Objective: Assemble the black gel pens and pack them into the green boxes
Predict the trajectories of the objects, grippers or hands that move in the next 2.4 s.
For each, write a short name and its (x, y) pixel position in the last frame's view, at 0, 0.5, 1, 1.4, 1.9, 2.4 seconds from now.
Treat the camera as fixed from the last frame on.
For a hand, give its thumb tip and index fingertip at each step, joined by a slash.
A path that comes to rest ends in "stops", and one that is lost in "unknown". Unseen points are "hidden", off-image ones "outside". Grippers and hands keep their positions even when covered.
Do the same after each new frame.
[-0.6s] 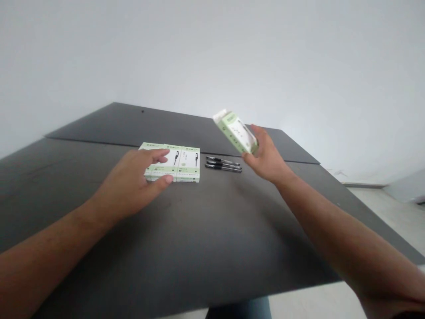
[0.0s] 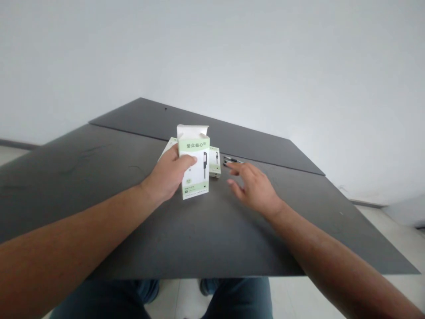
open green and white pen box: (195, 165) (198, 169) (206, 172) (207, 172) (210, 175) (210, 175)
bunch of black gel pens: (235, 162) (237, 162) (252, 152) (268, 140) (251, 110) (237, 119)
left hand: (200, 161)/(202, 146) (204, 165)/(206, 150) (209, 173)/(207, 155) (204, 173)/(210, 147) (210, 175)/(205, 154) (209, 174)/(202, 154)
right hand: (228, 181)/(226, 163) (244, 173)/(236, 161) (246, 151)/(246, 156) (254, 145)/(249, 145) (229, 121)/(225, 124) (219, 130)/(214, 132)

